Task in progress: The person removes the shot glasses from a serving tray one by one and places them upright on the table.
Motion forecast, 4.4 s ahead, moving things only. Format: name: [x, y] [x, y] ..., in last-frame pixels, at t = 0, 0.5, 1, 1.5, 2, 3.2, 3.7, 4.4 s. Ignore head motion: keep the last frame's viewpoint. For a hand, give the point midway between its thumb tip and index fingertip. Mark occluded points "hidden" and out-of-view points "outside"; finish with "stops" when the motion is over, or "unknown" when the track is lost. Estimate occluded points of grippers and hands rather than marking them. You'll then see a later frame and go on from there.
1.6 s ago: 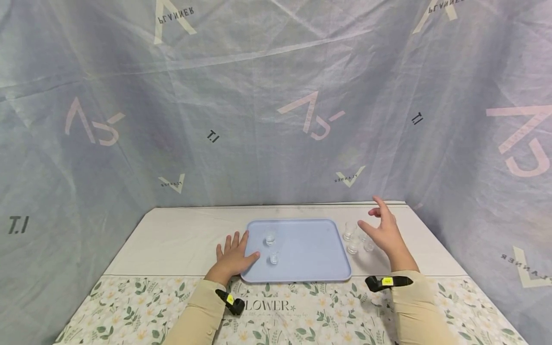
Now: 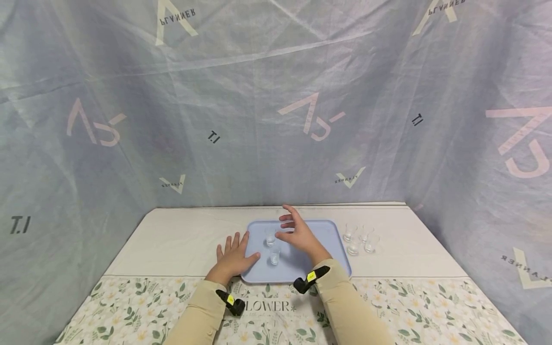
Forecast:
clear shot glass: [270, 237] [270, 237] [270, 236] [275, 236] [292, 235] [331, 238] [345, 244] [357, 250]
right hand: [279, 220] [271, 223] [271, 224] [277, 222] [291, 220] [332, 223] [346, 229] [359, 236]

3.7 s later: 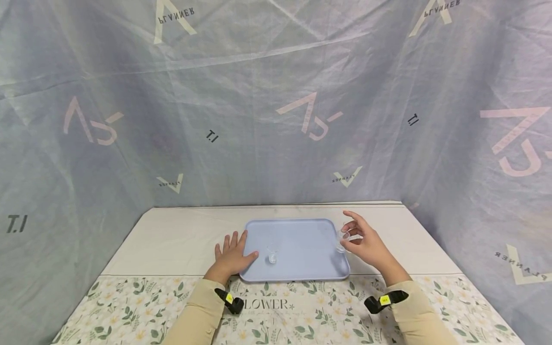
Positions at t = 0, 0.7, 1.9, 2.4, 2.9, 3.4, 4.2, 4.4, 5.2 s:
clear shot glass: [342, 241] [355, 248] [356, 255] stops
right hand: [344, 227] [357, 234] [357, 243] [356, 246] [357, 245] [363, 234] [318, 224] [305, 225] [274, 242]

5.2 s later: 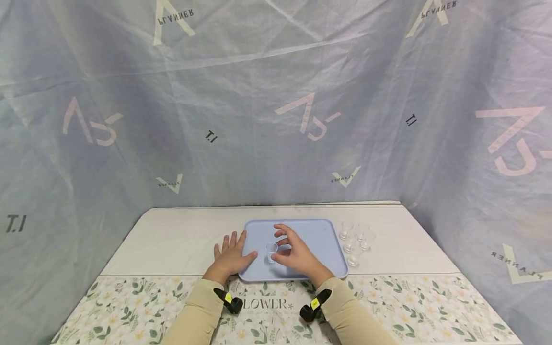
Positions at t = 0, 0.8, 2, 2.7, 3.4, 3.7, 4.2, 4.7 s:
clear shot glass: [271, 254] [272, 254] [312, 249] [347, 238] [371, 238] [373, 244] [372, 251] [371, 257]
right hand: [272, 241] [271, 241] [312, 232] [352, 221] [376, 224] [378, 229] [377, 237] [375, 241]

